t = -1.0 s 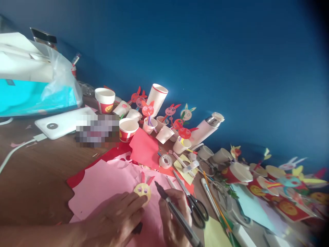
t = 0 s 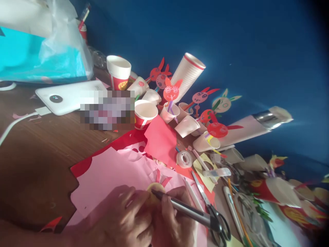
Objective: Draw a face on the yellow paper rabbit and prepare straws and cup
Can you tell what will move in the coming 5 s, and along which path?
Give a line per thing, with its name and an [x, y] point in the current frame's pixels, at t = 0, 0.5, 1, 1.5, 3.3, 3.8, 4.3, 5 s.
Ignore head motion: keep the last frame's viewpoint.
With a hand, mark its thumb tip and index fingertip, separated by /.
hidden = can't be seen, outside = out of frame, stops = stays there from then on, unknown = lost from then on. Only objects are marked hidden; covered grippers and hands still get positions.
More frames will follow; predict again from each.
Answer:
silver and black marker: [187, 209] [187, 208] [187, 210] [187, 213] [195, 215] [209, 231] [216, 245] [199, 241]
black marker cap: hidden hidden hidden hidden outside outside [143, 242] [136, 211]
left hand: [146, 226]/[159, 221] [149, 238]/[158, 219] [148, 227]/[159, 221] [142, 222]/[158, 219] [148, 237]/[159, 224] [140, 243]/[154, 220] [143, 238]/[165, 219] [134, 207]/[151, 203]

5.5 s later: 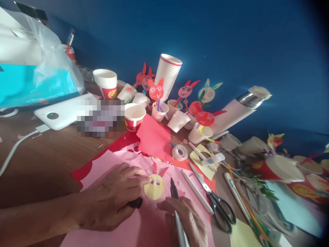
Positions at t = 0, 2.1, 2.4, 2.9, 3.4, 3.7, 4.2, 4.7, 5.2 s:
silver and black marker: [179, 221] [176, 213] [197, 222] [236, 215] [213, 220] [203, 220] [196, 228] [232, 199] [223, 178]
black marker cap: [135, 203] [134, 189] [129, 178] [146, 179] [162, 181] [168, 193] [170, 210] [206, 166] [211, 164]
left hand: [132, 201]/[143, 199] [136, 189]/[134, 197] [136, 181]/[136, 185] unknown
right hand: [167, 211]/[163, 202] [168, 199]/[165, 185] [181, 200]/[182, 186] [221, 202]/[215, 200] [199, 211]/[195, 210] [185, 210]/[183, 208] [175, 215]/[173, 216] [223, 196]/[215, 180] [217, 175]/[214, 172]

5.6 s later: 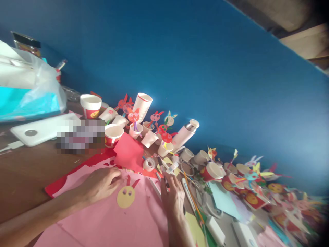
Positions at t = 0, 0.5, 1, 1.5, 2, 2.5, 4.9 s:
silver and black marker: [163, 176] [161, 177] [160, 177] [160, 177] [160, 177] [159, 175] [149, 182]
black marker cap: [159, 169] hidden hidden hidden hidden hidden [137, 171]
left hand: [120, 177]/[115, 186] [122, 179]/[119, 188] [124, 176]/[122, 187] [123, 177]/[123, 186] [126, 219]/[125, 225] outside/[126, 218] [121, 177]/[134, 178]
right hand: [164, 179]/[160, 173] [161, 181]/[157, 177] [152, 188]/[148, 193] [151, 189]/[147, 194] [155, 185]/[153, 187] [161, 181]/[159, 183] [155, 189]/[152, 187]

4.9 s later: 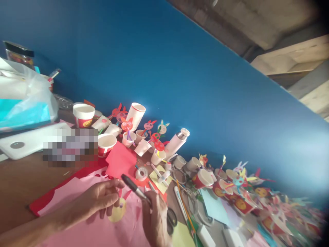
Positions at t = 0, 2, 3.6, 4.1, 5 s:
silver and black marker: [141, 193] hidden hidden hidden [136, 219]
black marker cap: [129, 183] [82, 206] hidden hidden outside
left hand: [113, 189]/[126, 190] [88, 206]/[83, 215] outside unknown

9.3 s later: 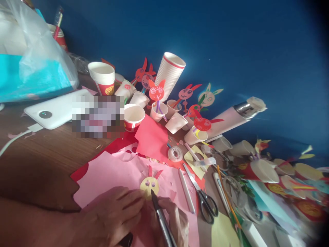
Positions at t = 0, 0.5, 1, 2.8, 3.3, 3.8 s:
silver and black marker: [162, 222] [161, 221] [158, 221] hidden [173, 214] [179, 207]
black marker cap: [126, 240] [126, 239] [126, 240] [126, 232] stops
left hand: [134, 242]/[148, 215] [139, 246]/[148, 212] [137, 246]/[147, 212] [133, 228]/[144, 211] [137, 238]/[149, 208] [137, 238]/[156, 203]
right hand: [155, 209]/[154, 206] [158, 212]/[152, 209] [160, 221]/[154, 204] unknown

